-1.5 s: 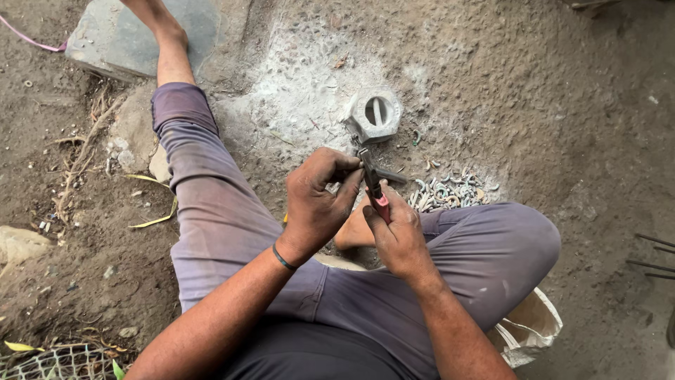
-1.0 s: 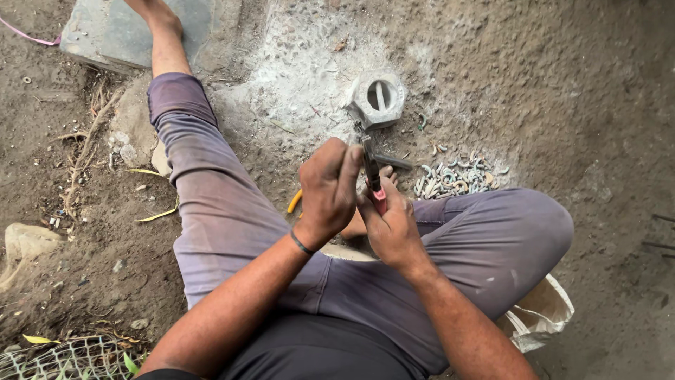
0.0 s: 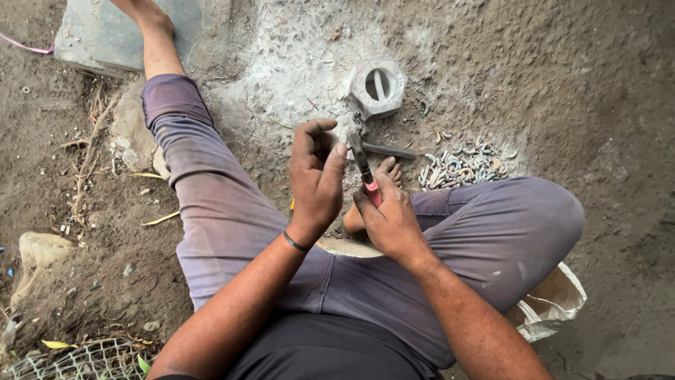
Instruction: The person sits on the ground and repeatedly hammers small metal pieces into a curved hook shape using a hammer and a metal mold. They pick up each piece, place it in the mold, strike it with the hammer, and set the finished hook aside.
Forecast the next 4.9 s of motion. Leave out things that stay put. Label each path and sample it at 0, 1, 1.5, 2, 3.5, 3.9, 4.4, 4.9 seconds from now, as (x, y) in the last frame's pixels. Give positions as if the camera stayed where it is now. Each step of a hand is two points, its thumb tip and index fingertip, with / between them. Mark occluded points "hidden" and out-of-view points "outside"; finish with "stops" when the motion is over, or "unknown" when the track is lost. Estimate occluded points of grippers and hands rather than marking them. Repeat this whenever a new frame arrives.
red-handled pliers: (367, 177) (365, 178) (365, 173) (363, 174) (362, 177) (366, 176) (368, 175) (382, 169)
small copper-coloured metal piece: (344, 147) (342, 150) (343, 146) (342, 145) (341, 150) (335, 144) (328, 136) (321, 128)
left hand: (342, 142)/(333, 124) (331, 136)/(331, 132) (333, 137)/(335, 129) (333, 134)/(333, 128) (332, 137)/(331, 167) (337, 139)/(335, 166) (326, 133)/(338, 156) (308, 122)/(326, 141)

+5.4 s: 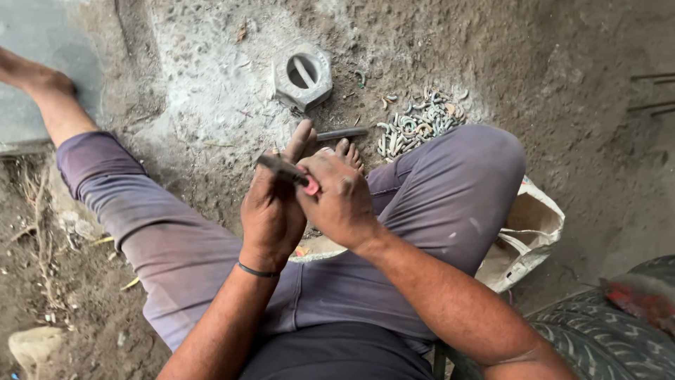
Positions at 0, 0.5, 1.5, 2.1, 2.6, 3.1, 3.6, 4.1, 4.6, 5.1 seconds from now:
red-handled pliers: (297, 177) (576, 27) (400, 81) (350, 92) (345, 97) (338, 104) (337, 111) (343, 103) (350, 94) (350, 94)
small copper-coloured metal piece: (265, 140) (299, 122) (320, 72) (321, 83) (309, 84) (307, 85) (322, 92) (332, 105) (326, 101) (322, 101)
left hand: (265, 155)/(293, 161) (296, 126)/(303, 133) (315, 76)/(320, 70) (312, 82)/(314, 84) (305, 88)/(301, 86) (306, 90)/(299, 89) (316, 96)/(312, 94) (330, 101)/(325, 97) (321, 105)/(316, 103) (316, 104)/(315, 100)
right hand: (301, 178)/(303, 168) (515, 47)/(502, 57) (388, 90)/(386, 102) (353, 118)/(352, 111) (350, 123)/(349, 114) (346, 128)/(342, 122) (342, 129)/(339, 118) (337, 115)/(333, 109) (366, 99)/(368, 98) (432, 58)/(427, 66)

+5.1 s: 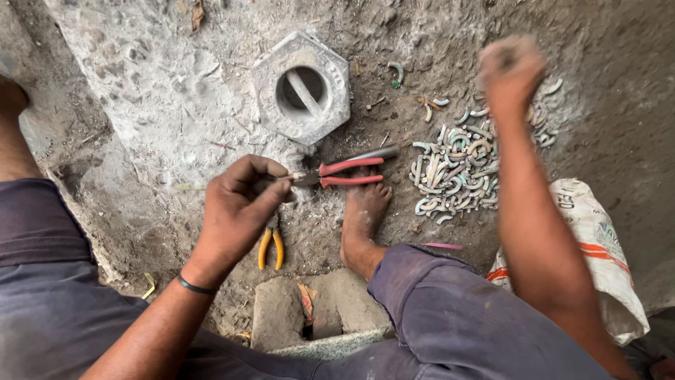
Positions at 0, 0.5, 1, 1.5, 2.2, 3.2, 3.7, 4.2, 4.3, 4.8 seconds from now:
red-handled pliers: (335, 174) (338, 176) (321, 194) (312, 206) (295, 242) stops
steel hammer: (343, 161) (343, 161) (343, 161) (343, 161) (341, 171) (330, 94) (345, 77) (333, 88) (344, 83) (350, 72)
small copper-coloured metal piece: (295, 176) (278, 168) (256, 155) (247, 146) (259, 116) (282, 95) stops
left hand: (285, 183)/(284, 176) (276, 176)/(278, 160) (248, 159)/(256, 137) (245, 156)/(243, 140) (257, 125)/(260, 109) (274, 98)/(271, 99) stops
right hand: (504, 34)/(492, 47) (355, 186)/(357, 176) (350, 219)/(331, 191) (337, 222)/(333, 202) (358, 180)/(362, 165) (326, 125)/(344, 121) (338, 112)/(366, 123) (333, 118)/(356, 124) (337, 119)/(354, 126) (350, 110)/(358, 113)

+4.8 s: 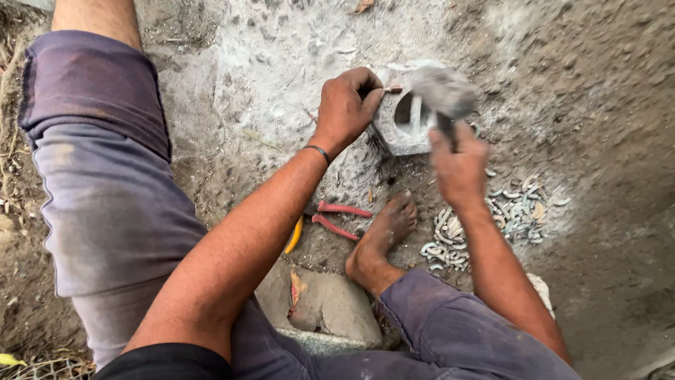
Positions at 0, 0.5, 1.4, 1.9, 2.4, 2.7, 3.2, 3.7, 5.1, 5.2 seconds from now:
steel hammer: (443, 103) (436, 102) (448, 107) (460, 110) (476, 107) (422, 99) (432, 98) (446, 109) (476, 120) (447, 132)
right hand: (437, 130)/(435, 136) (432, 124)/(435, 123) (441, 128)/(443, 139) (444, 136)/(450, 153) (452, 138)/(452, 156) (416, 127)/(423, 144) (427, 127)/(436, 143) (434, 132)/(441, 151) (448, 140)/(442, 149) (433, 147)/(429, 137)

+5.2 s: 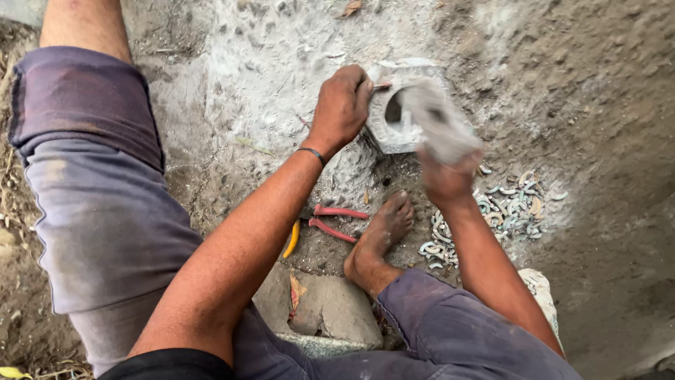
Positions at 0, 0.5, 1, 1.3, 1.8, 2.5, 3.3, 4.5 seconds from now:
steel hammer: (441, 127) (406, 104) (364, 198) (366, 180) stops
small copper-coloured metal piece: (382, 85) (374, 81) (397, 94) (410, 131) hidden hidden hidden hidden
left hand: (367, 81)/(360, 90) (365, 78)/(356, 89) (382, 91)/(374, 95) (403, 126)/(397, 116) (408, 94)/(394, 103) (369, 53)/(349, 70) (376, 62)/(363, 78) (355, 140)/(349, 131)
right hand: (426, 142)/(423, 133) (403, 132)/(420, 141) (377, 203)/(391, 196) (408, 134)/(411, 125) (421, 132)/(425, 127) (402, 133)/(407, 132) (447, 163)/(446, 161) (493, 171)/(495, 175)

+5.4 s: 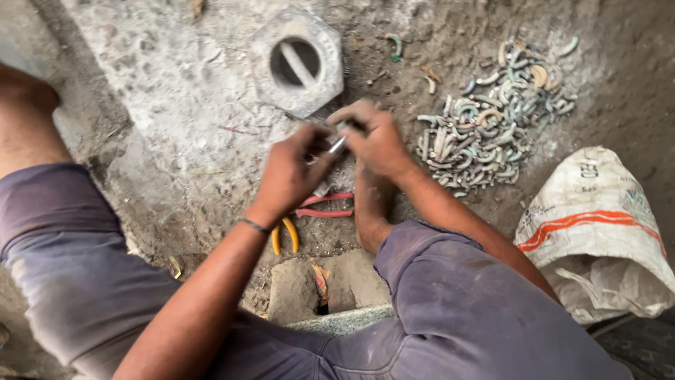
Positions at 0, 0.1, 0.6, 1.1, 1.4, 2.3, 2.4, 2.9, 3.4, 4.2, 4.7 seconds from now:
steel hammer: (335, 150) (335, 150) (337, 176) (356, 143) (386, 102) (320, 67) (334, 64) (330, 68) (327, 72) (319, 76) (319, 75)
small curved grey metal piece: (335, 129) (318, 135) (269, 95) (276, 78) (285, 77) (276, 78) stops
left hand: (333, 153)/(329, 137) (324, 148)/(313, 138) (262, 94)/(255, 93) (275, 90)/(259, 86) (253, 103)/(248, 74) (258, 91)/(254, 81) (263, 83)/(256, 79) (266, 86)/(260, 91) (269, 92)/(258, 93) (265, 91)/(259, 90) (274, 84)/(264, 89)
right hand: (347, 128)/(341, 121) (323, 136)/(325, 129) (343, 185)/(333, 163) (347, 165)/(350, 155) (324, 126)/(345, 124) (311, 99)/(340, 99) (325, 93)/(341, 106) (315, 107)/(342, 115) (309, 115)/(334, 118) (301, 113)/(329, 110) (305, 106)/(332, 109)

